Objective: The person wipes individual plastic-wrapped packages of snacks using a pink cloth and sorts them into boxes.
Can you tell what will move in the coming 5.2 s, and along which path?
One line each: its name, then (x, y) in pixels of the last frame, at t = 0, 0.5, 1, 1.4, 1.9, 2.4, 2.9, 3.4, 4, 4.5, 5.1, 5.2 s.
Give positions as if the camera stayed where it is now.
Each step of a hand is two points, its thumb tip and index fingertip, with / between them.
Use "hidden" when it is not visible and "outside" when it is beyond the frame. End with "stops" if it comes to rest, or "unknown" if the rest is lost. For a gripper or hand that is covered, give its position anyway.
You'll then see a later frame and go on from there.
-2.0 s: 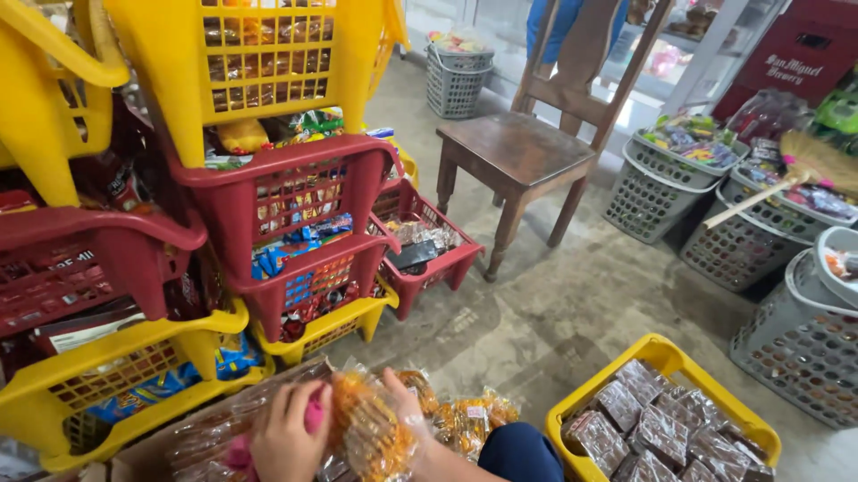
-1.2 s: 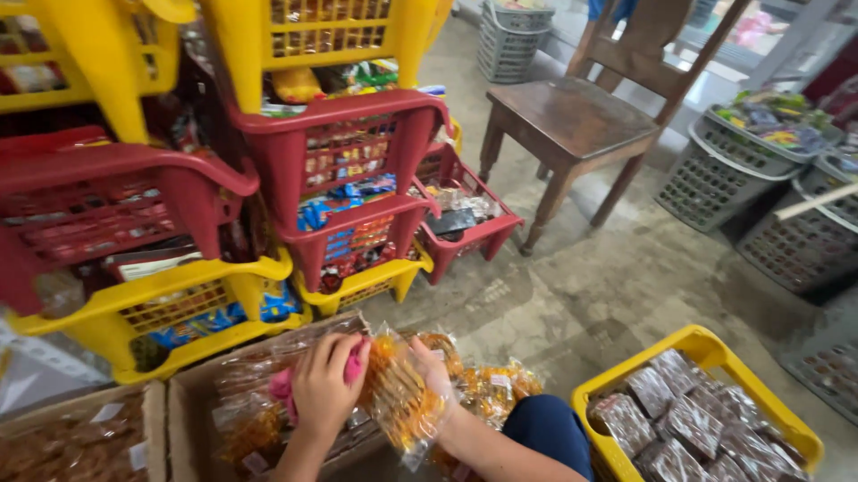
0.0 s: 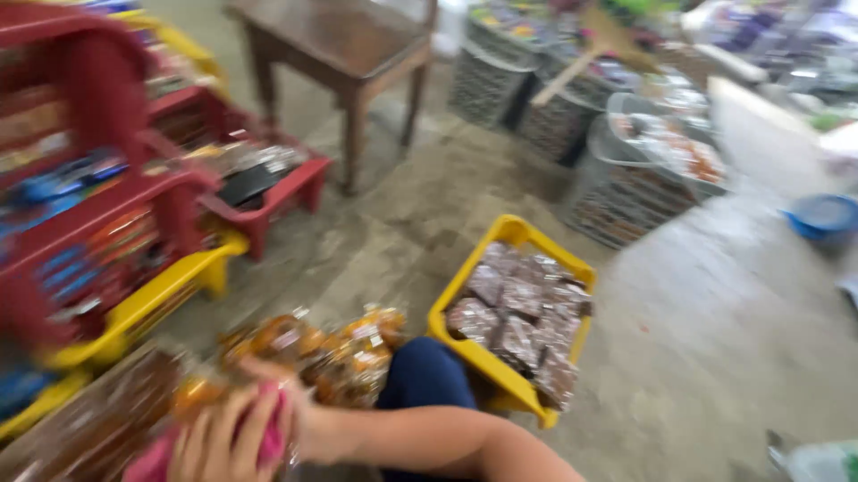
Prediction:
pink cloth: (214, 435) outside outside outside outside outside (133, 481) outside outside outside outside outside
clear pack of orange snacks: (214, 395) (196, 394) (210, 423) (168, 418) (214, 401) (193, 403) (234, 406) (224, 412) outside outside outside outside
left hand: (266, 404)/(268, 391) (274, 430)/(268, 424) (124, 386)/(109, 385) (256, 434)/(243, 422) (130, 399)/(114, 400) (283, 445)/(278, 423) (228, 402)/(212, 398) (143, 435)/(122, 438) outside outside outside outside
right hand: (270, 417)/(251, 399) (221, 323)/(180, 371) (221, 340)/(170, 387) (208, 356)/(133, 394) (245, 316)/(160, 345) (242, 351)/(197, 375) (242, 340)/(192, 385) (236, 337)/(195, 382) (27, 464)/outside outside outside outside

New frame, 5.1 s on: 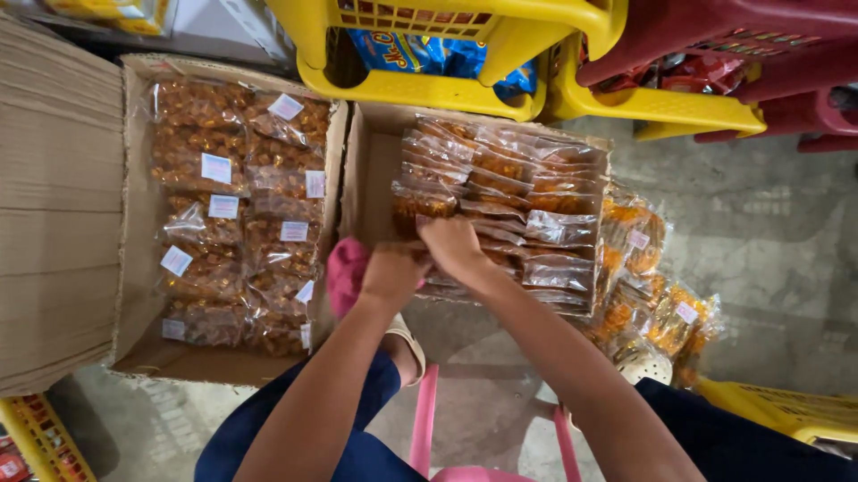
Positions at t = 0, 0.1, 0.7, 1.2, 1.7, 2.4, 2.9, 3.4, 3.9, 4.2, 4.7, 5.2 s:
pink cloth: (349, 273) (340, 269) (340, 264) (443, 308) (613, 313) (771, 423) (772, 341) (676, 317) (745, 434) (737, 411) (655, 316) (691, 357)
clear pack of orange snacks: hidden hidden hidden (629, 317) (755, 276) (693, 246) (686, 302) (709, 296) (706, 276) (707, 271) (754, 361) (711, 315)
left hand: (419, 272)/(415, 267) (406, 264)/(402, 268) (419, 255)/(413, 229) (493, 277)/(487, 239) (661, 236)/(649, 205) outside outside/(844, 297) (826, 358)/(837, 328) outside outside (809, 334)/(789, 321) (847, 416)/(856, 396)
right hand: (440, 236)/(436, 243) (441, 235)/(438, 243) (457, 231)/(457, 208) (613, 327)/(632, 328) (794, 320)/(778, 278) (758, 281)/(716, 256) (766, 273)/(697, 244) (773, 283)/(715, 261) (774, 297)/(727, 282) (778, 298)/(716, 283) (845, 324)/(786, 352) (792, 328)/(723, 312)

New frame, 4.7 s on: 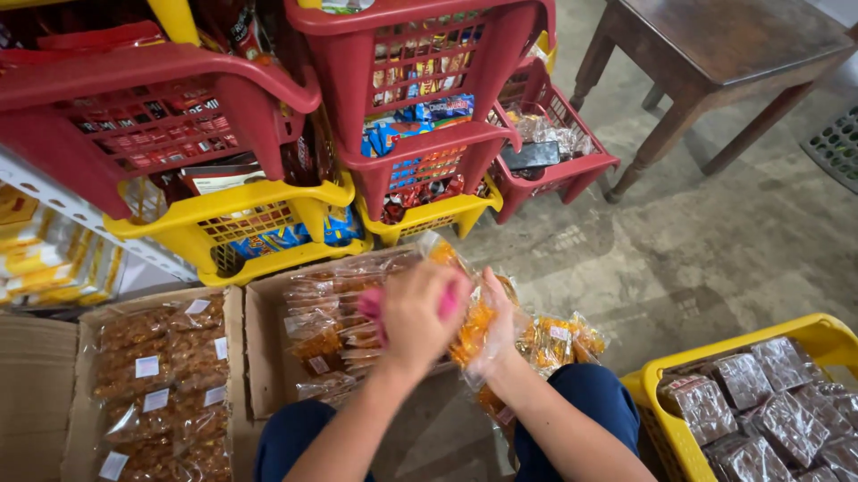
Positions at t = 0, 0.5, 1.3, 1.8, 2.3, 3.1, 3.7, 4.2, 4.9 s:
pink cloth: (395, 305) (402, 312) (419, 325) (385, 306) (374, 294) (383, 289) (439, 331) (415, 312) (411, 320)
clear pack of orange snacks: (463, 305) (453, 297) (452, 288) (464, 323) (469, 330) (467, 329) (451, 292) (481, 308) (466, 322)
left hand: (464, 278)/(456, 277) (485, 304)/(479, 292) (508, 329)/(502, 317) (451, 282)/(449, 276) (447, 268)/(442, 261) (447, 263)/(444, 257) (526, 348)/(517, 332) (484, 305)/(480, 295) (481, 315)/(477, 304)
right hand: (487, 267)/(467, 292) (489, 283)/(460, 293) (491, 276)/(485, 312) (491, 276)/(468, 297) (503, 275)/(471, 307) (502, 279)/(457, 290) (494, 283)/(475, 305) (511, 273)/(469, 285) (496, 283)/(481, 304)

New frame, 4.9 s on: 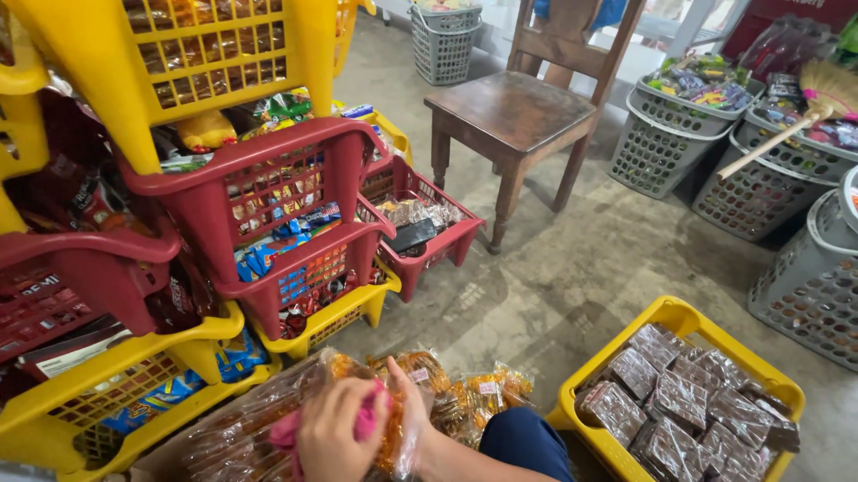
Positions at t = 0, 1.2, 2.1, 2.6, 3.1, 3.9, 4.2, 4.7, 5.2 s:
pink cloth: (311, 426) (262, 415) (289, 433) (344, 429) (324, 421) (291, 439) (300, 439) (295, 435) (276, 421)
clear pack of orange snacks: (378, 408) (368, 433) (355, 374) (349, 386) (392, 385) (381, 412) (348, 392) (373, 398) (371, 408)
left hand: (379, 395)/(372, 386) (332, 363)/(325, 359) (292, 373)/(288, 360) (413, 421)/(405, 395) (377, 387)/(367, 375) (353, 379)/(349, 383) (381, 395)/(371, 388) (369, 383)/(363, 382) (340, 365)/(332, 366)
right hand: (393, 360)/(390, 385) (375, 371)/(326, 397) (417, 333)/(400, 360) (391, 354)/(357, 367) (400, 352)/(379, 362) (393, 368)/(361, 377) (394, 355)/(376, 388) (399, 354)/(353, 381) (408, 366)/(367, 393)

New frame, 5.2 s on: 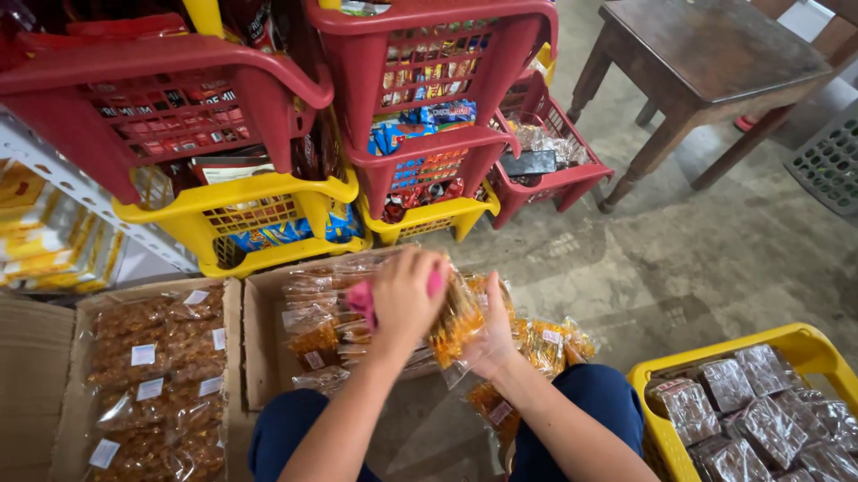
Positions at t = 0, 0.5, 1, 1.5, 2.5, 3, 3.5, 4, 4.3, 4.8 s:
pink cloth: (378, 295) (382, 298) (432, 334) (363, 286) (362, 284) (367, 288) (417, 319) (372, 292) (373, 321) (427, 319)
clear pack of orange snacks: (453, 315) (461, 319) (455, 284) (456, 310) (462, 308) (446, 335) (453, 287) (452, 320) (450, 321) (460, 288)
left hand: (447, 266)/(438, 264) (460, 275)/(451, 271) (516, 340)/(508, 325) (422, 249)/(418, 247) (420, 246)/(415, 246) (433, 260)/(428, 258) (503, 326)/(498, 309) (400, 243)/(394, 238) (420, 292)/(416, 278) (488, 323)/(481, 311)
right hand: (501, 290)/(453, 300) (503, 274)/(445, 286) (515, 278)/(463, 287) (513, 274)/(454, 279) (518, 267)/(454, 269) (477, 279)/(427, 291) (508, 271)/(461, 272) (508, 262)/(435, 273) (499, 265)/(435, 281) (488, 262)/(454, 278)

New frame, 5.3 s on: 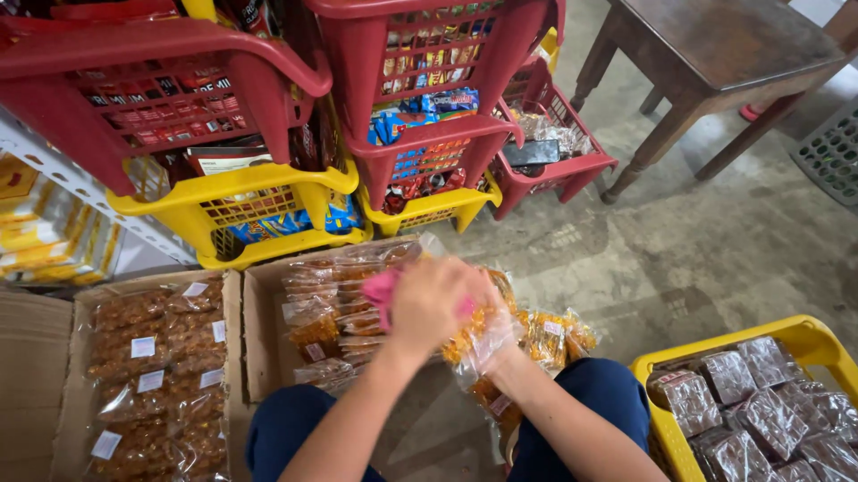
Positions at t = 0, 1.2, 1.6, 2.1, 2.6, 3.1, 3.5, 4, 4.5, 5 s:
pink cloth: (393, 292) (401, 311) (357, 302) (336, 369) (226, 365) (247, 384) (259, 388) (271, 366) (410, 273) (444, 275)
clear pack of orange snacks: (466, 315) (452, 282) (450, 320) (419, 345) (305, 304) (312, 322) (315, 326) (311, 315) stops
clear pack of orange snacks: (495, 398) (495, 398) (495, 398) (495, 398) (495, 398) (501, 378) (499, 379) (494, 391) (471, 268) (457, 235)
left hand: (479, 292)/(470, 273) (481, 300)/(468, 298) (428, 272)/(428, 255) (377, 346)/(388, 302) (301, 320)/(303, 317) (305, 347)/(310, 346) (321, 357)/(325, 363) (326, 325)/(324, 315) (412, 221)/(398, 218) (477, 293)/(483, 259)
right hand: (494, 272)/(448, 278) (494, 273)/(451, 286) (493, 268)/(452, 279) (458, 292)/(417, 310) (429, 306)/(426, 311) (491, 385)/(515, 367) (499, 389)/(521, 372) (486, 385)/(487, 387) (488, 252)/(474, 259) (505, 234)/(474, 246)

